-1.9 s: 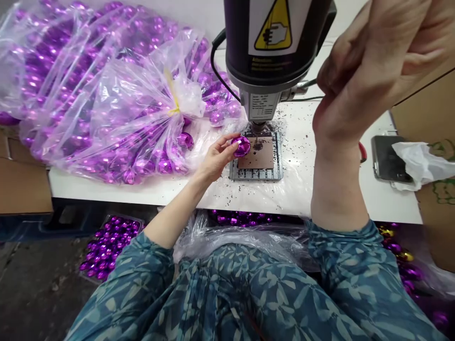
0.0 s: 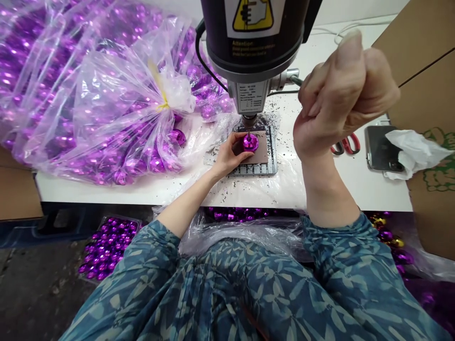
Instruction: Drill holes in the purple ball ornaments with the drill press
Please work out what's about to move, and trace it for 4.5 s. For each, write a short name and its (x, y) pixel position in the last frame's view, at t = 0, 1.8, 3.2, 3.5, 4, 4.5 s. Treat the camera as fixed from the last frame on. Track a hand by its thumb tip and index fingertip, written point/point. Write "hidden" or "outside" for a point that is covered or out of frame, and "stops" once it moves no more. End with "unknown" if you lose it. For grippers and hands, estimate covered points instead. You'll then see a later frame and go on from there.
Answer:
purple ball ornament: (177, 137) (168, 129) (250, 143) stops
drill press feed lever: (297, 81) (299, 61) (300, 71) (297, 77) (294, 84) (295, 86)
left hand: (254, 154)/(247, 136) (190, 125)/(185, 122) (253, 152)/(245, 135) stops
right hand: (344, 50)/(325, 107) outside/(346, 32) outside/(346, 32) outside/(323, 83) (324, 86)/(317, 122) (323, 81)/(316, 127)

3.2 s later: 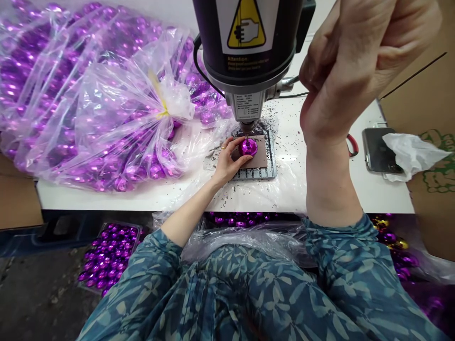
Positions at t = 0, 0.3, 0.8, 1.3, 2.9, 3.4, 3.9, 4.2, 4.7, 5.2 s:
purple ball ornament: hidden hidden hidden hidden (225, 149) (241, 143) (249, 147) stops
drill press feed lever: (294, 81) (291, 87) (290, 92) (291, 94) (288, 78) (293, 81) (291, 86) (290, 90) stops
left hand: (252, 156)/(244, 139) (253, 155)/(246, 139) (253, 155)/(246, 140) (254, 155)/(246, 140) (217, 139)/(221, 134) (243, 148)/(237, 136) (254, 156)/(246, 139) stops
right hand: outside/(336, 45) (358, 6)/(317, 92) (317, 95)/(314, 127) (316, 91)/(313, 133) unknown

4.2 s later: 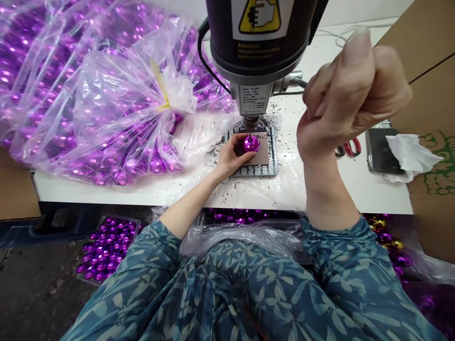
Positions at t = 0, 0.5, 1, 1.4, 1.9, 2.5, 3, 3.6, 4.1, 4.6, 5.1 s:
purple ball ornament: (251, 144) (252, 144) (252, 143) (236, 224) hidden hidden hidden hidden hidden hidden hidden
purple ball ornament: hidden hidden hidden hidden hidden (213, 113) (223, 140) (242, 140) (251, 144) stops
drill press feed lever: (301, 82) (299, 90) (301, 85) (303, 71) (301, 67) (303, 68) (301, 70) (306, 74) (306, 76) (303, 82) (300, 90)
left hand: (256, 153)/(248, 136) (256, 153)/(248, 137) (256, 152)/(248, 137) (245, 234)/(241, 218) (220, 115)/(220, 110) (219, 112)/(215, 107) (215, 131)/(221, 134) (242, 142)/(234, 138) (255, 154)/(248, 136) stops
right hand: (356, 41)/(331, 105) (323, 100)/(313, 127) (342, 62)/(324, 114) unknown

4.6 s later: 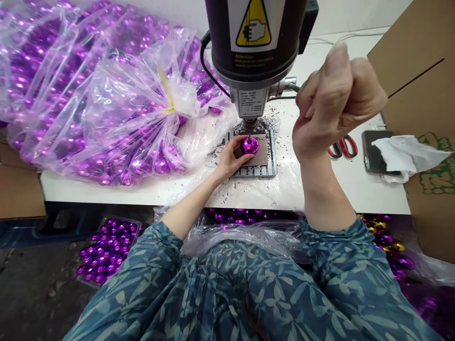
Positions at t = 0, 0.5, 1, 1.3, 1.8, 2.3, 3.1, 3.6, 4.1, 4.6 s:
purple ball ornament: (250, 145) (250, 146) (250, 145) (237, 208) hidden hidden hidden hidden hidden hidden
purple ball ornament: (215, 111) (215, 111) (215, 111) (215, 111) (214, 112) (208, 115) (239, 141) (247, 144) stops
drill press feed lever: (294, 87) (293, 94) (298, 73) (298, 71) (299, 70) (300, 69) (299, 72) (298, 74) (297, 77) (292, 87)
left hand: (255, 156)/(248, 139) (256, 156)/(248, 139) (255, 156)/(247, 139) (244, 217)/(249, 202) (215, 117)/(216, 114) (210, 118)/(207, 110) (242, 143)/(232, 132) (252, 152)/(241, 137) (257, 154)/(245, 139) (256, 154)/(246, 140)
right hand: (338, 59)/(327, 109) (310, 109)/(309, 133) outside/(358, 6) outside outside outside outside unknown

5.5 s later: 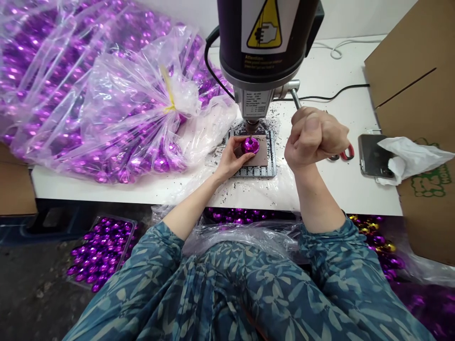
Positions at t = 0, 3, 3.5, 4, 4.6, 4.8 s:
drill press feed lever: (296, 99) hidden hidden (295, 63) (301, 81) (303, 81)
open clear plastic bag: (242, 232) (237, 237) (235, 231) (247, 241) (244, 237) (244, 237)
left hand: (257, 154)/(247, 140) (223, 229)/(223, 210) (201, 230)/(202, 228) (235, 305)/(239, 270) (216, 121)/(223, 114) (220, 120)/(223, 109)

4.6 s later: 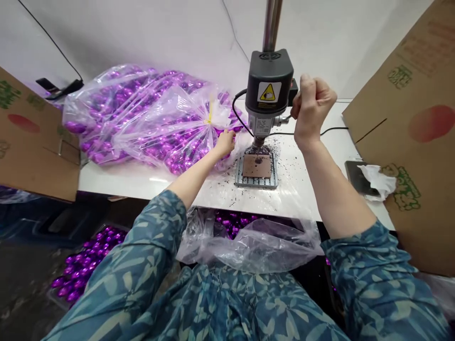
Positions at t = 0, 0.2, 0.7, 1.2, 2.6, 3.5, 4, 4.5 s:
purple ball ornament: hidden hidden (235, 145) (249, 158) (257, 162) (256, 162) (253, 240) hidden
left hand: (232, 143)/(237, 139) (233, 144)/(236, 137) (233, 140)/(236, 140) (250, 158)/(249, 153) (259, 169)/(256, 157) (259, 168)/(255, 157) (257, 246)/(259, 235) (248, 221)/(259, 222)
right hand: (305, 68)/(298, 100) (306, 74)/(303, 106) (309, 73)/(307, 105) (312, 76)/(308, 104) (305, 101)/(300, 134) (306, 83)/(301, 117) unknown

